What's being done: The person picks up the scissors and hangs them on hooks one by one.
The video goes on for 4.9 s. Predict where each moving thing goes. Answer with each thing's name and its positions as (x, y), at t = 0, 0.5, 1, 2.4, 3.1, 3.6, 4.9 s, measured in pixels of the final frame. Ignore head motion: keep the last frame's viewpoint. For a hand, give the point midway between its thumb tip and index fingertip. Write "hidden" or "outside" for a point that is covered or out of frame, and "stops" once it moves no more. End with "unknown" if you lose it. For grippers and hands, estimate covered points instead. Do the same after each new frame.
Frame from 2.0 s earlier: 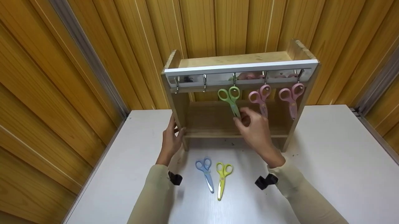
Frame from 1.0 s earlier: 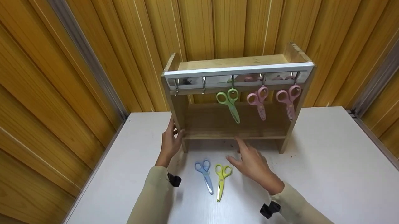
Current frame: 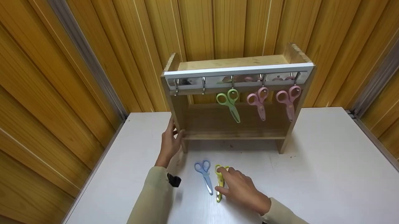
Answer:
yellow scissors: (221, 179) (221, 180) (221, 181) (226, 173) (226, 174) (224, 175) (224, 170)
right hand: (219, 183) (219, 190) (221, 192) (243, 185) (243, 184) (243, 184) (243, 176)

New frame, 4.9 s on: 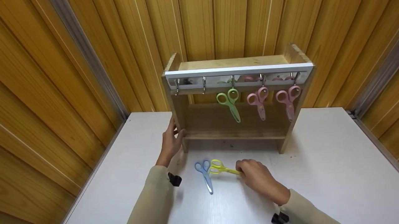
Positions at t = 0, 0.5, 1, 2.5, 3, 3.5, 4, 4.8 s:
yellow scissors: (224, 169) (218, 152) (209, 131) (205, 105) stops
right hand: (243, 176) (237, 159) (227, 139) (214, 123) stops

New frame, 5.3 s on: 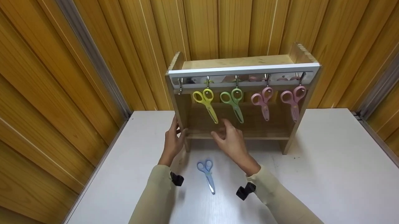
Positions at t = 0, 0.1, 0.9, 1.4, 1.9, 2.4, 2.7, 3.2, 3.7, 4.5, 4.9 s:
blue scissors: (208, 174) (208, 174) (208, 174) (208, 174) (208, 174) (207, 172) (207, 172) (205, 172) (205, 172) (206, 166) (205, 152)
right hand: (218, 129) (219, 132) (209, 169) (207, 180) (209, 181) (214, 179) (217, 182) (219, 182) (219, 182) (222, 172) (221, 160)

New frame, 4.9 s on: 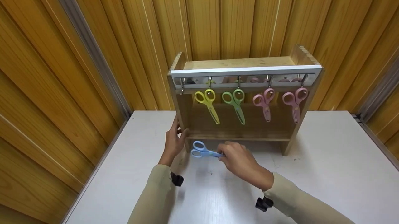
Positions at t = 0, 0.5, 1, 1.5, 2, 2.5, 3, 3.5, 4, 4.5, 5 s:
blue scissors: (206, 152) (198, 142) (186, 124) (184, 110) (185, 106) stops
right hand: (221, 160) (215, 150) (201, 135) (195, 124) stops

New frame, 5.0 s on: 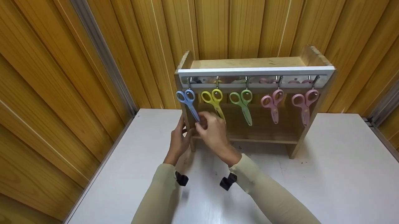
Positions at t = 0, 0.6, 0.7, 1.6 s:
left hand: (192, 121) (192, 121) (192, 122) (190, 144)
right hand: (201, 121) (202, 122) (203, 123) (261, 154)

